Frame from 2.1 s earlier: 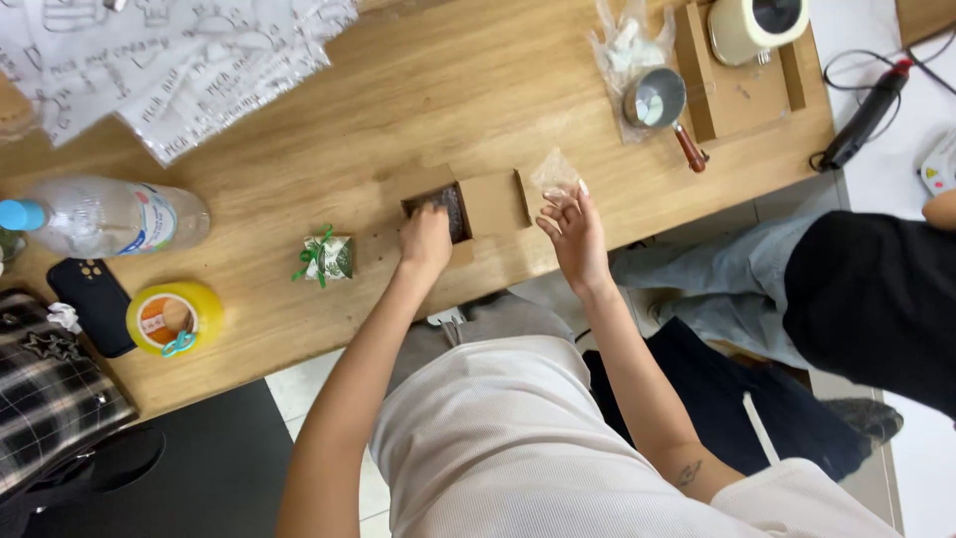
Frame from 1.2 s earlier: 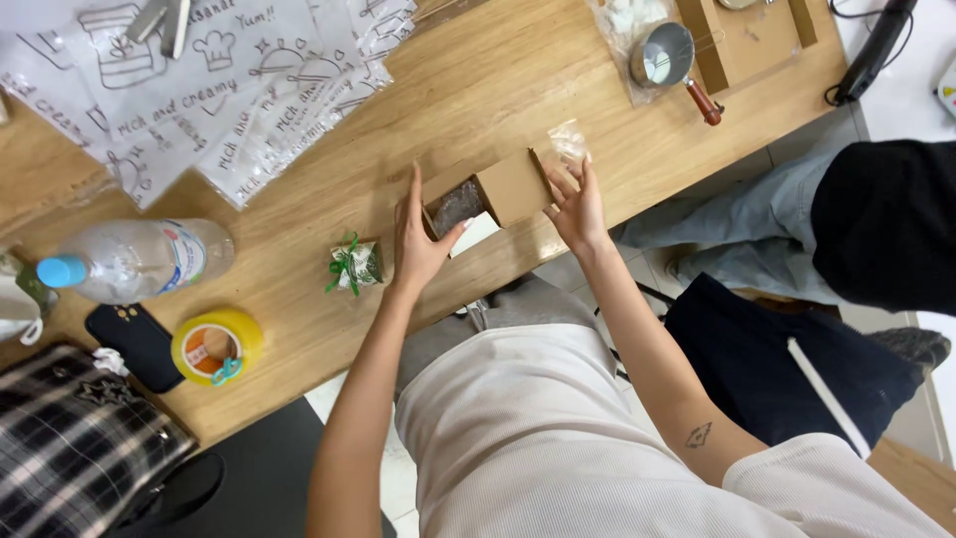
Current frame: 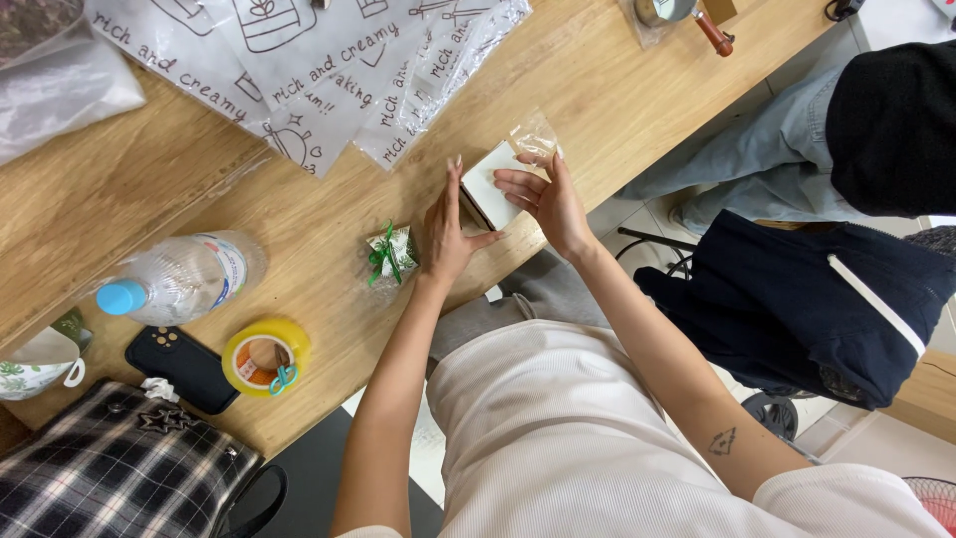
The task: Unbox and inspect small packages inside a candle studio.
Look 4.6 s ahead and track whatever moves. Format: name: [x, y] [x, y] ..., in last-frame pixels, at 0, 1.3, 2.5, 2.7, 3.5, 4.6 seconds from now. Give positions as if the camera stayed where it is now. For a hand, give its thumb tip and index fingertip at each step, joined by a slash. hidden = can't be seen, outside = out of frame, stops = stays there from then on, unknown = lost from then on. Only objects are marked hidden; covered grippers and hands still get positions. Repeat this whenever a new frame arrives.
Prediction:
small clear plastic bag: [533, 138] [502, 205] [460, 353] [471, 355] [500, 295] [450, 259]
crumpled white tissue: [158, 389] [158, 389] [158, 389] [158, 389] [163, 381] [452, 284]
left hand: [508, 237]/[447, 166] [489, 209]/[488, 202] [442, 350]/[434, 346] [305, 377]/[356, 338] [199, 358]/[180, 352] [431, 276]/[416, 250]
right hand: [561, 153]/[518, 158] [529, 191]/[515, 189] [499, 358]/[483, 359] [506, 335]/[504, 334] [529, 289]/[511, 245] [471, 261]/[463, 245]

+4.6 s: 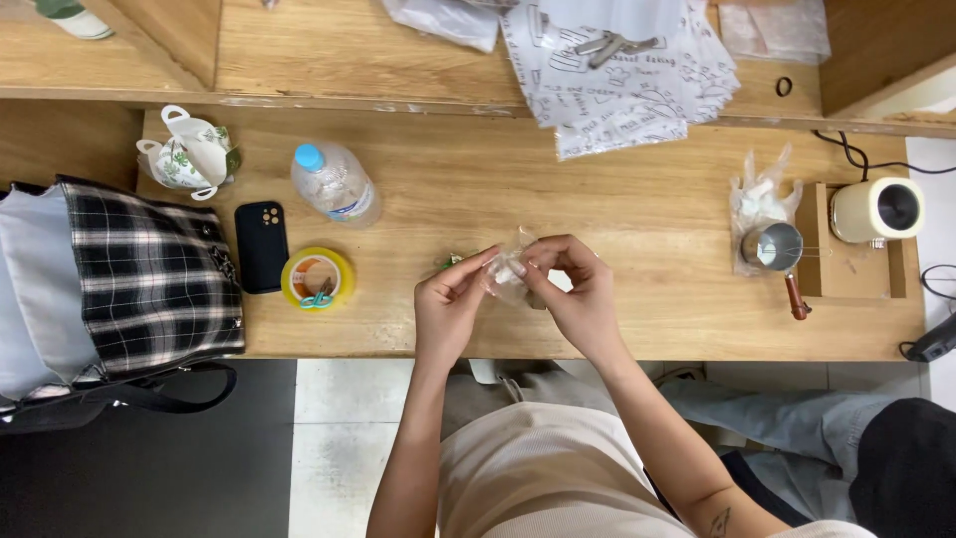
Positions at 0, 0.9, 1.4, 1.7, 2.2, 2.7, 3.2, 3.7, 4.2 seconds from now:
small clear plastic bag: [511, 265] [599, 273] [626, 278] [598, 284] [556, 243] [491, 259] [455, 256] [342, 245] [437, 234]
crumpled white tissue: [506, 271] [600, 277] [641, 279] [607, 286] [548, 243] [472, 256] [429, 251] [295, 239] [398, 222]
unfolded leaf-print paper gift boxes: [190, 152] [190, 152] [190, 152] [190, 152] [190, 152] [195, 174] [186, 174] [197, 225] [298, 239]
left hand: [488, 270]/[492, 247] [579, 282]/[578, 262] [605, 291]/[582, 261] [582, 294]/[557, 269] [273, 217]/[251, 201] [243, 177]/[210, 183] [208, 202]/[214, 183] [212, 283]/[203, 250] [286, 270]/[283, 248]
right hand: [526, 272]/[529, 257] [600, 265]/[658, 215] [632, 292]/[635, 263] [607, 284]/[601, 283] [561, 248]/[557, 239] [493, 261]/[493, 256] [455, 256]/[456, 251] [320, 239]/[328, 205] [389, 220]/[427, 208]

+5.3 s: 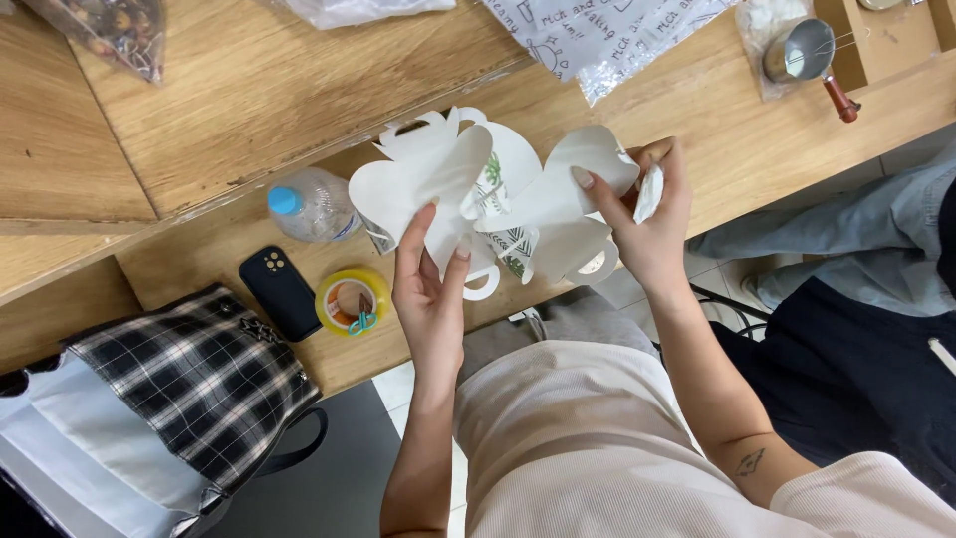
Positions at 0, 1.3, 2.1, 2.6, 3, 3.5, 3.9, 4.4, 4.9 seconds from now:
small clear plastic bag: [648, 193] [653, 213] [612, 202] [541, 82] [521, 94] [510, 120] [540, 185] [579, 198] [765, 193]
crumpled white tissue: [648, 193] [653, 213] [612, 202] [541, 82] [521, 94] [510, 120] [540, 185] [579, 198] [765, 193]
unfolded leaf-print paper gift boxes: [485, 202] [551, 203] [525, 200] [478, 120] [479, 112] [465, 99] stops
left hand: [465, 250]/[431, 209] [526, 239]/[517, 220] [481, 205]/[470, 206] [412, 244]/[332, 266] [354, 213]/[275, 223] [147, 251]/[136, 216] [162, 239]/[154, 219] [272, 211]/[242, 209] [628, 208]/[622, 196]
right hand: [586, 176]/[635, 173] [609, 195]/[622, 168] [563, 212]/[606, 183] [519, 92]/[534, 68] [496, 107]/[517, 69] [483, 116]/[510, 91] [507, 182]/[542, 170] [590, 188]/[577, 178] [776, 186]/[775, 161]

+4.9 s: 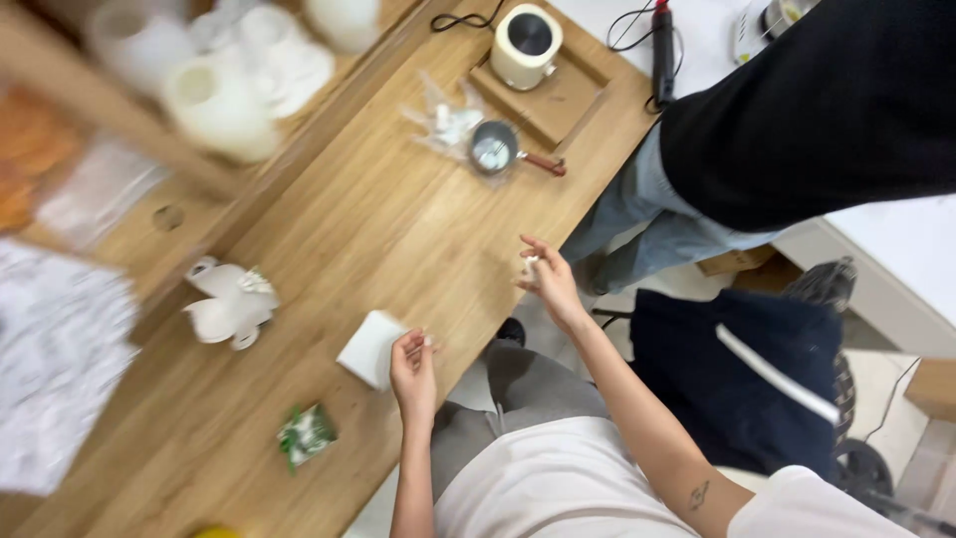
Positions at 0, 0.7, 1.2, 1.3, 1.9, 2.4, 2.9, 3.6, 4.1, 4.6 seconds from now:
small clear plastic bag: [530, 267] hidden hidden hidden [512, 160] [503, 176] hidden hidden hidden hidden
crumpled white tissue: [530, 267] hidden hidden hidden [512, 160] [503, 176] hidden hidden hidden hidden
small metal pot with wooden handle: [493, 146] [489, 148] [534, 17] [532, 16] [530, 14] [530, 14] [530, 14] [530, 14] [530, 14] [553, 53]
clear plastic glove with wax pieces: [450, 123] [450, 123] [463, 123] [464, 127] [466, 122] [472, 157] [467, 183] [479, 177] [484, 198] [444, 147]
left hand: [423, 342]/[416, 332] [493, 238]/[494, 231] [495, 181]/[491, 170] [491, 181]/[490, 176] [483, 161]/[480, 159] [504, 169]/[501, 164] [520, 187]/[522, 166] [516, 202]/[514, 197] [543, 256]/[526, 218] [520, 184]/[465, 137]
right hand: [533, 260]/[524, 238] [535, 173]/[536, 166] [568, 58]/[571, 50] [563, 56]/[567, 48] [516, 151]/[510, 141] [506, 183]/[505, 161] [512, 198]/[507, 190] [506, 232]/[490, 214] [567, 61]/[591, 20] [583, 109]/[586, 111]

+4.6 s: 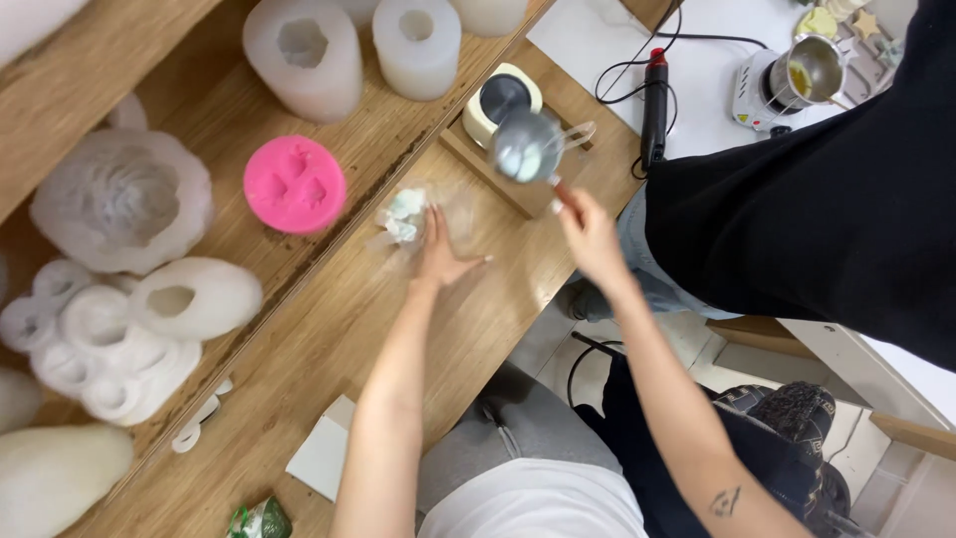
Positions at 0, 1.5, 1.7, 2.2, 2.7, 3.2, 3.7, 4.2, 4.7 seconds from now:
small white cardboard box: [323, 451] [325, 459] [335, 437] outside outside outside outside outside hidden
small metal pot with wooden handle: [526, 146] [439, 200] stops
clear plastic glove with wax pieces: [408, 218] [386, 210] stops
left hand: [490, 259]/[433, 201] [382, 484]/[293, 474] [356, 467]/[289, 448] outside outside outside outside outside outside
right hand: [557, 207]/[562, 205] [460, 351]/[459, 307] [404, 455]/[353, 413] outside outside [59, 527]/outside outside [317, 534]/[315, 499] outside

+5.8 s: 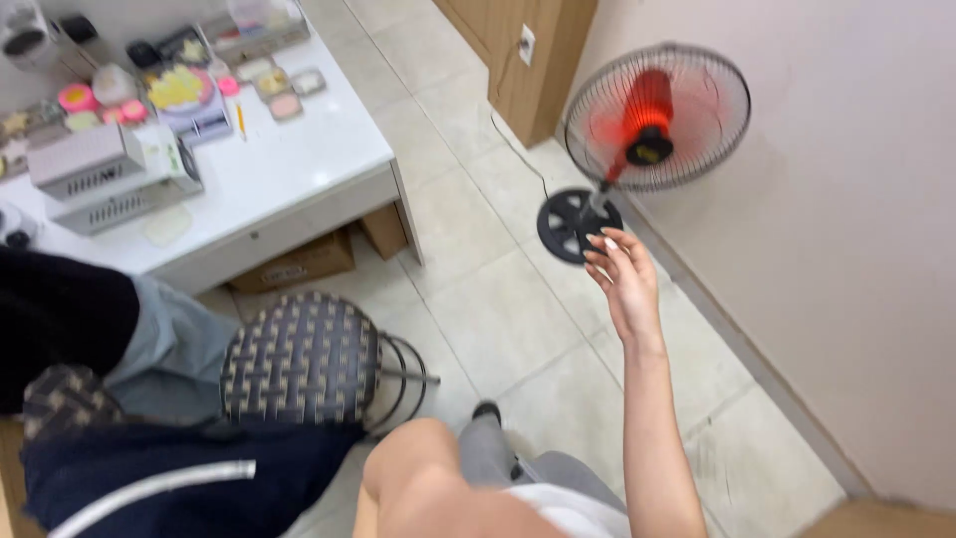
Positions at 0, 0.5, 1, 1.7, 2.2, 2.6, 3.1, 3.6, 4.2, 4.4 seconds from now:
left hand: [541, 528]/[506, 528] outside outside outside outside outside outside outside outside outside
right hand: [613, 246]/[608, 233] [601, 51]/[598, 43] outside outside outside outside outside outside outside outside

